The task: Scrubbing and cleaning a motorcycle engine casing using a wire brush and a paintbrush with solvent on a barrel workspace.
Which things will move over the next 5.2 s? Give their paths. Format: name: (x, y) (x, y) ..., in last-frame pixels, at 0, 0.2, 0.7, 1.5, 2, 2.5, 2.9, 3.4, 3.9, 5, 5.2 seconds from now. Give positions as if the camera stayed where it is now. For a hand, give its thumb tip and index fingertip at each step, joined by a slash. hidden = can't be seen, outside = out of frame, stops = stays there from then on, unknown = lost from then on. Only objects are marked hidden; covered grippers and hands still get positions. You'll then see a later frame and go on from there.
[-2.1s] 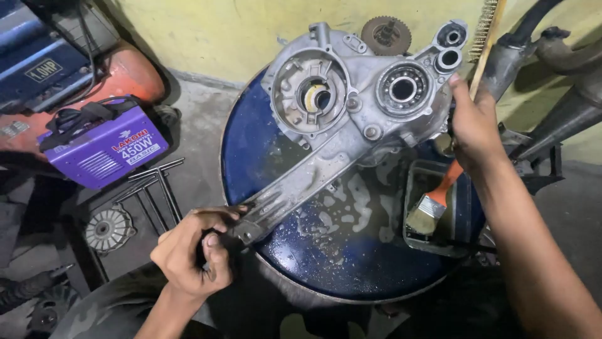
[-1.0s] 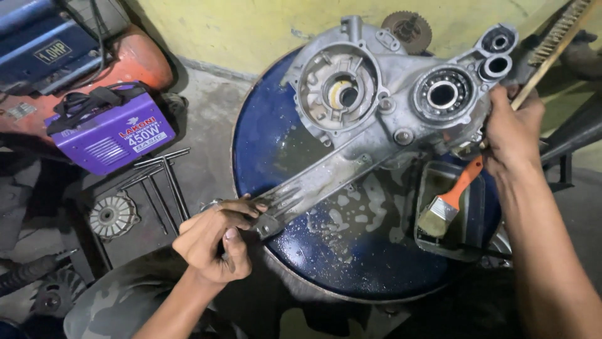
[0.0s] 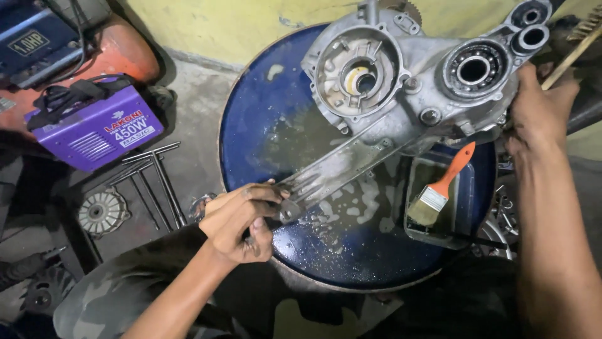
silver motorcycle engine casing: (405, 111) (408, 111) (416, 104) (412, 105) (411, 110) (413, 114) (414, 115) (410, 109) stops
wooden-handled wire brush: (575, 55) (569, 51) (566, 38) (415, 151) (337, 210) (322, 212) (313, 194) (320, 209) (323, 204) (321, 193) (327, 203)
left hand: (258, 217)/(274, 217) (264, 220)/(282, 218) (289, 221)/(301, 218) (291, 221)/(279, 210) (287, 215)/(278, 212) (293, 217)/(275, 212) (295, 220)/(276, 211) (296, 217)/(274, 208) (289, 218)/(273, 208) stops
right hand: (521, 58)/(538, 66) (518, 47)/(524, 47) (520, 28)/(526, 35) (550, 183)/(578, 148) (356, 263)/(348, 217) (341, 261)/(329, 218) (324, 232)/(317, 189) (339, 258)/(325, 209) (337, 253)/(326, 207) (344, 240)/(327, 202) (349, 248)/(333, 202)

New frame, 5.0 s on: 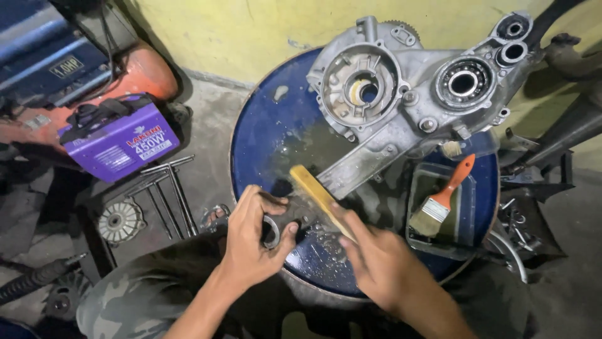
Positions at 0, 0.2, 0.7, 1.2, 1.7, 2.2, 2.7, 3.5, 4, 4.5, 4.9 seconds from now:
wooden-handled wire brush: (324, 201) (329, 209) (311, 197) (320, 208) (324, 222) (328, 210) (355, 201) (345, 198) (342, 200) (360, 233) (350, 232)
left hand: (292, 221)/(279, 217) (292, 220)/(279, 216) (299, 220)/(280, 216) (299, 219)/(279, 214) (299, 224)/(279, 212) (275, 233)/(277, 213) (261, 222)/(281, 212) stops
right hand: (345, 246)/(330, 209) (349, 252)/(334, 209) (328, 233)/(316, 197) (336, 252)/(326, 203) (349, 274)/(335, 223) (344, 259)/(331, 209) (380, 235)/(356, 202) (381, 230)/(347, 193) (382, 240)/(344, 197) (397, 286)/(361, 238) (381, 283)/(355, 249)

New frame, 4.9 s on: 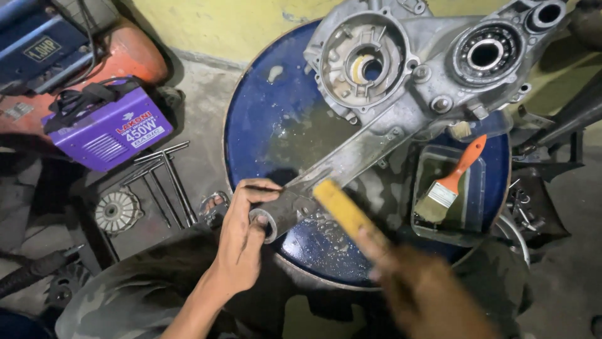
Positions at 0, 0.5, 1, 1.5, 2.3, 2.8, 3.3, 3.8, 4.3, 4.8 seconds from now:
wooden-handled wire brush: (353, 221) (347, 236) (349, 232) (354, 227) (361, 224) (353, 230) (342, 234) (342, 232) (323, 224) (319, 205)
left hand: (257, 213)/(277, 200) (258, 212)/(276, 199) (256, 216)/(278, 198) (255, 225)/(289, 193) (260, 221)/(289, 194) stops
right hand: (386, 275)/(358, 239) (358, 284)/(355, 247) (363, 278)/(356, 242) (367, 269)/(354, 240) (373, 265)/(365, 233) (359, 274)/(353, 247) (350, 284)/(349, 264) (350, 280)/(349, 246) (335, 276)/(331, 235) (323, 251)/(325, 213)

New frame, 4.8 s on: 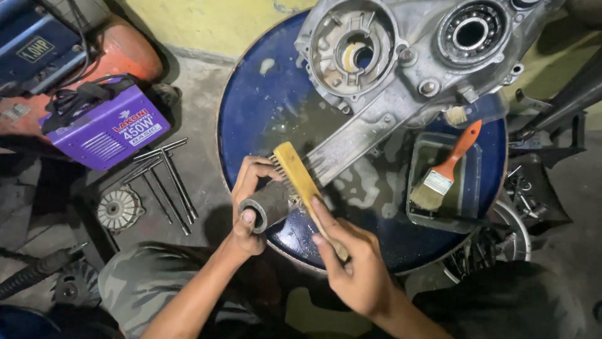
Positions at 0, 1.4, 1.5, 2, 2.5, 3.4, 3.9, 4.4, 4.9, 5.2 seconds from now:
wooden-handled wire brush: (309, 194) (297, 233) (285, 201) (283, 205) (308, 195) (297, 248) (272, 178) (312, 262) (278, 200) (267, 186)
left hand: (245, 211)/(280, 183) (240, 208)/(277, 184) (242, 208)/(271, 193) (234, 212)/(274, 190) (239, 210)/(277, 181) (240, 210)/(278, 183) (237, 214)/(277, 184) (240, 210)/(278, 183) (233, 215)/(275, 163) (240, 209)/(273, 187)
right hand: (315, 240)/(314, 202) (304, 283)/(303, 248) (291, 253)/(287, 210) (288, 255)/(284, 212) (312, 240)/(311, 201) (302, 294)/(299, 265) (275, 230)/(273, 188) (323, 307)/(316, 273) (283, 253)/(278, 210) (275, 236)/(268, 192)

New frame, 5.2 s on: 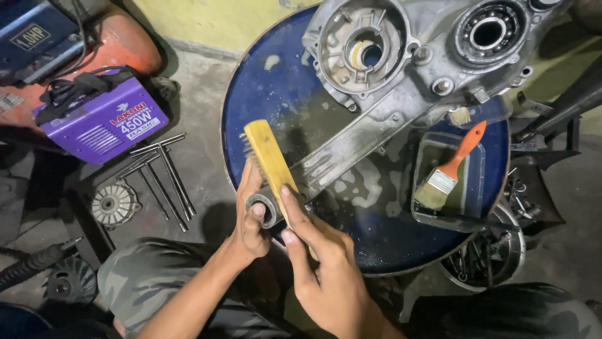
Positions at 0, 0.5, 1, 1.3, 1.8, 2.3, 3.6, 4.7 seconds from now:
wooden-handled wire brush: (281, 183) (291, 208) (315, 259) (345, 266) (289, 184) (291, 197) (303, 171) (318, 169)
left hand: (254, 206)/(284, 184) (246, 213)/(283, 181) (254, 207)/(285, 181) (249, 212)/(284, 181) (249, 208)/(277, 193) (246, 207)/(279, 190) (254, 208)/(283, 184) (250, 208)/(265, 189)
right hand: (288, 234)/(282, 189) (298, 262)/(294, 222) (323, 303)/(321, 267) (354, 306)/(353, 279) (296, 240)/(296, 197) (298, 247)/(293, 205) (314, 222)/(308, 184) (334, 203)/(318, 163)

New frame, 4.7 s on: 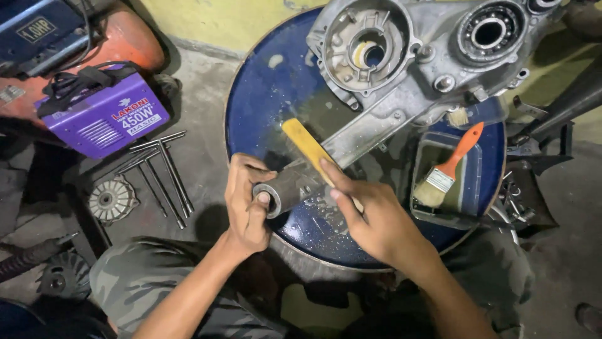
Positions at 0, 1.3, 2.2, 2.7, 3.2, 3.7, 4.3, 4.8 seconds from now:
wooden-handled wire brush: (322, 162) (345, 178) (324, 172) (345, 194) (316, 159) (311, 156) (310, 186) (294, 167)
right hand: (337, 195)/(322, 156) (363, 212)/(341, 173) (342, 210)/(325, 180) (379, 222)/(356, 196) (330, 205)/(316, 165) (322, 202)/(315, 163) (312, 233)/(319, 199) (301, 216)/(302, 178)

